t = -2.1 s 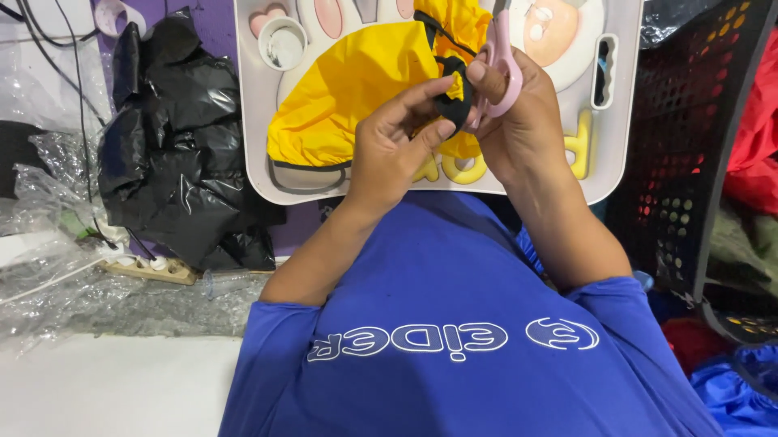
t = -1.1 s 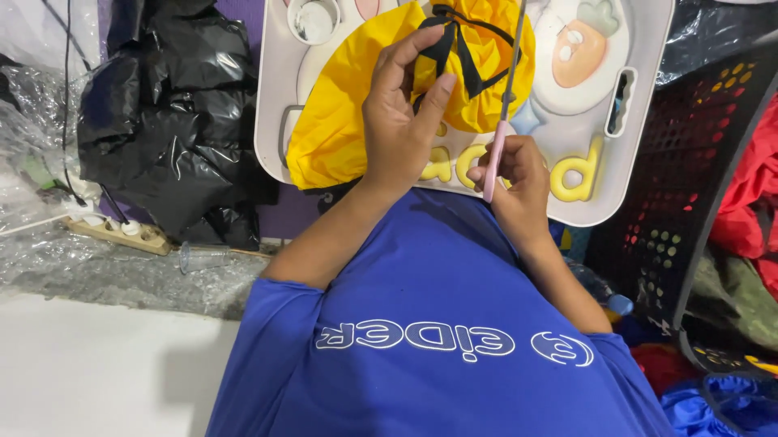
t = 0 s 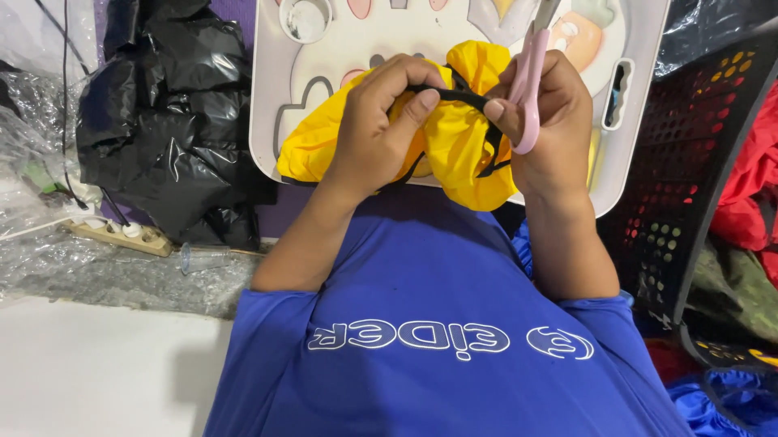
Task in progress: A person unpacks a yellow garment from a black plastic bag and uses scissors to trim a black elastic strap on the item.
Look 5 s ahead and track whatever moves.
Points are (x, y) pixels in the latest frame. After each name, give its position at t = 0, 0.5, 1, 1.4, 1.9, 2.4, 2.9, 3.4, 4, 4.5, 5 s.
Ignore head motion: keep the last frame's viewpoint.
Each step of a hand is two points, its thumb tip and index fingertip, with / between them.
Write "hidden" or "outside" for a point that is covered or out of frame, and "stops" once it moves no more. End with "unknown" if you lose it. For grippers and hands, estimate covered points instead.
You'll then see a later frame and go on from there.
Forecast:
yellow garment with black trim: (419, 127) (421, 123) (412, 118) (414, 119) (415, 116) (411, 118) (411, 141) (417, 149) stops
pink-handled scissors: (532, 58) (524, 64) (518, 66) (543, 61) (539, 63) (552, 70) (493, 153) (477, 165) (477, 166) (484, 169) (471, 169)
left hand: (436, 99)/(440, 90) (451, 101)/(450, 83) (442, 105)/(444, 93) (448, 110)/(448, 99) (458, 123)/(447, 95) (447, 116)/(439, 93) (438, 111)/(414, 92) (433, 102)/(407, 86) (432, 109)/(409, 88) (431, 108)/(405, 90) (434, 106)/(410, 86)
right hand: (485, 110)/(513, 78) (475, 111)/(502, 76) (464, 110)/(508, 74) (483, 106)/(519, 78) (476, 106)/(512, 77) (486, 107)/(524, 84) (495, 229)/(499, 182) (476, 236)/(488, 200) (473, 230)/(484, 202) (483, 246)/(483, 199) (465, 238)/(477, 201)

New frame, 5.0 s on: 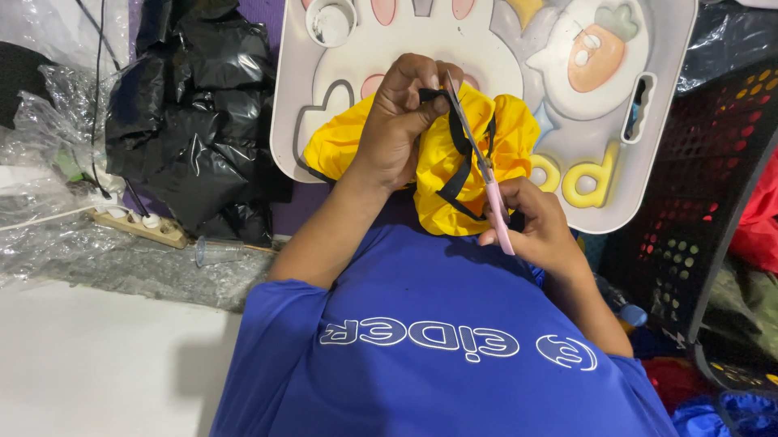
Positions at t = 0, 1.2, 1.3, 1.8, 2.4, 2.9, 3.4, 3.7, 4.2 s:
yellow garment with black trim: (434, 155) (434, 146) (433, 143) (413, 110) (392, 83) (423, 100) (445, 120) (445, 108) (446, 106)
pink-handled scissors: (486, 172) (575, 116) (583, 111) (581, 116) (599, 81) stops
left hand: (452, 109)/(430, 89) (439, 97)/(440, 83) (431, 90)/(429, 80) (413, 48)/(418, 21) (467, 124)/(487, 130) (447, 114)/(466, 125) (472, 117)/(475, 105) (487, 147)/(473, 139) (482, 143)/(481, 129)
right hand: (476, 242)/(490, 206) (547, 172)/(565, 158) (557, 166)/(580, 154) (598, 150)/(612, 164) (528, 137)/(561, 85) (504, 118)/(517, 128) (534, 130)/(536, 132) (532, 126)/(533, 127) (524, 127)/(539, 114)

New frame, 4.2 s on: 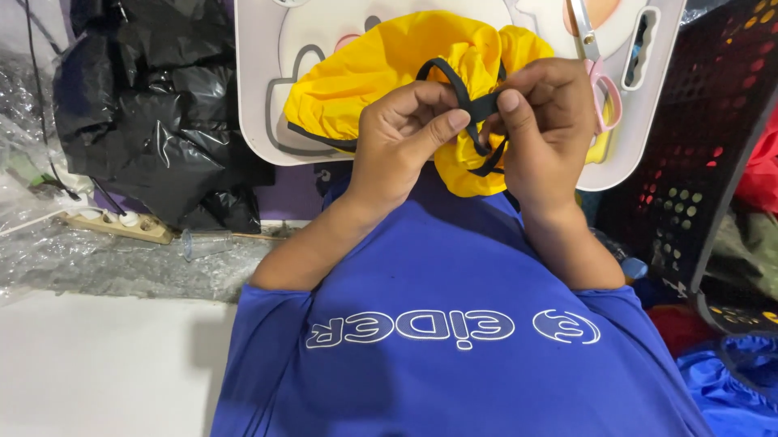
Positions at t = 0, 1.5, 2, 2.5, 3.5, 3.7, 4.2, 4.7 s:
yellow garment with black trim: (419, 83) (423, 91) (427, 89) (429, 89) (437, 88) (436, 88) (436, 87) (408, 98)
pink-handled scissors: (593, 58) (593, 58) (593, 58) (593, 58) (593, 58) (593, 58) (593, 58) (574, 68)
left hand: (462, 123)/(460, 106) (463, 122)/(470, 120) (458, 110)/(472, 106) (460, 113)/(475, 107) (468, 120)/(471, 117) (475, 122)/(475, 118) (471, 117)/(471, 117) (439, 107)/(452, 99)
right hand: (508, 100)/(524, 85) (490, 109)/(489, 103) (477, 108)/(477, 90) (493, 93)/(496, 88) (480, 111)/(491, 106) (486, 111)/(498, 107) (506, 103)/(511, 106) (580, 131)/(596, 121)

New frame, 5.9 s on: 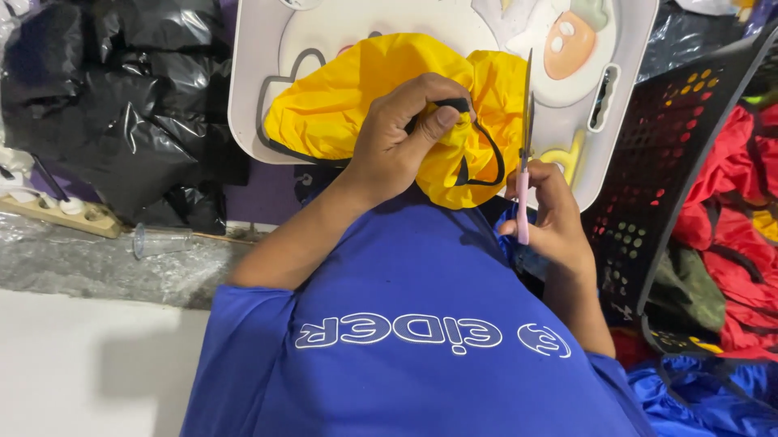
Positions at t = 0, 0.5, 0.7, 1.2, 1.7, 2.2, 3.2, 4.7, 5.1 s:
yellow garment with black trim: (401, 109) (394, 109) (397, 109) (391, 111) (401, 125) (398, 133) (400, 145) (391, 119) (391, 122)
pink-handled scissors: (525, 158) (499, 161) (499, 162) (519, 155) (503, 155) (541, 147) (545, 151) (491, 170) (490, 170)
left hand: (459, 118)/(465, 107) (460, 120)/(464, 113) (458, 119)/(460, 113) (451, 117)/(457, 113) (446, 121)/(460, 116) (438, 109)/(452, 119) (437, 113)/(448, 127) (447, 111)/(452, 103) (448, 114)/(452, 106)
right hand: (497, 232)/(518, 178) (483, 222)/(508, 187) (483, 219)/(508, 187) (489, 220)/(521, 181) (493, 208)/(522, 178) (509, 200)/(545, 171) (529, 195)/(561, 172) (478, 231)/(501, 196) (478, 226)/(498, 195)

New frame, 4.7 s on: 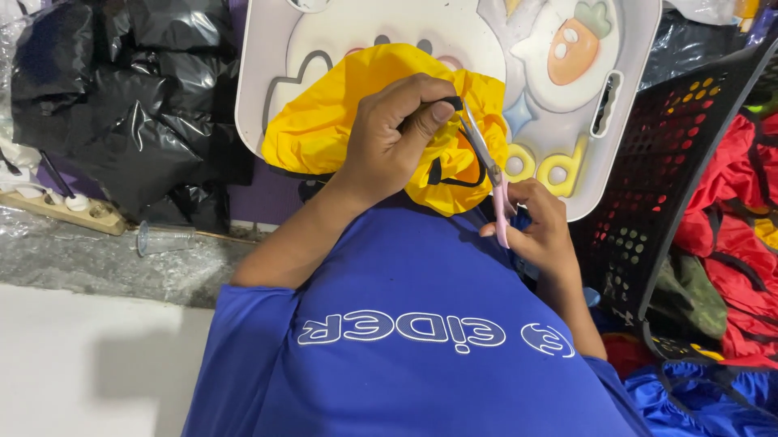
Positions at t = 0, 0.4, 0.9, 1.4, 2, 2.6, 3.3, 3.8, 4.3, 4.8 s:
yellow garment with black trim: (395, 119) (394, 122) (393, 123) (395, 136) (396, 136) (396, 137) (396, 138) (393, 139) (391, 137) (392, 120)
pink-handled scissors: (492, 172) (491, 172) (511, 166) (508, 163) (508, 162) (523, 164) (508, 162) (518, 168) (502, 162) (514, 176)
right hand: (479, 233)/(501, 198) (478, 228)/(498, 198) (487, 224)/(510, 192) (495, 209)/(524, 188) (497, 204)/(526, 187) (495, 206)/(526, 189) (514, 203)/(525, 190) (492, 217)/(525, 187) (488, 207)/(515, 191) (494, 236)/(512, 202)

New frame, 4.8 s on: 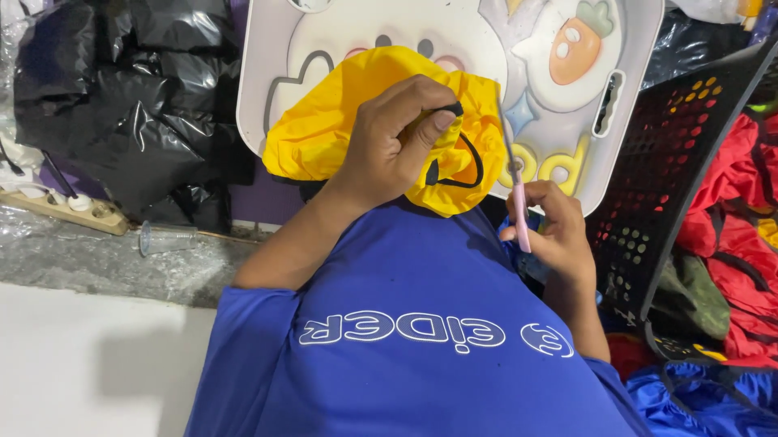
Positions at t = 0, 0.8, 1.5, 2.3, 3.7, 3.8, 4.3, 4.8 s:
yellow garment with black trim: (393, 121) (396, 124) (396, 127) (395, 129) (390, 139) (389, 135) (388, 129) (423, 121)
pink-handled scissors: (515, 176) (502, 178) (520, 170) (516, 168) (502, 169) (506, 165) (516, 146) (585, 96)
left hand: (452, 121)/(454, 113) (449, 118)/(454, 113) (448, 118)/(453, 114) (445, 120)/(453, 117) (435, 115)/(451, 119) (435, 113)/(452, 117) (433, 108)/(449, 115) (470, 74)/(474, 64)
right hand: (496, 236)/(514, 202) (491, 234)/(513, 201) (498, 226)/(519, 197) (495, 219)/(518, 197) (497, 208)/(518, 193) (499, 207)/(522, 192) (517, 187)/(532, 174) (583, 138)/(605, 142)

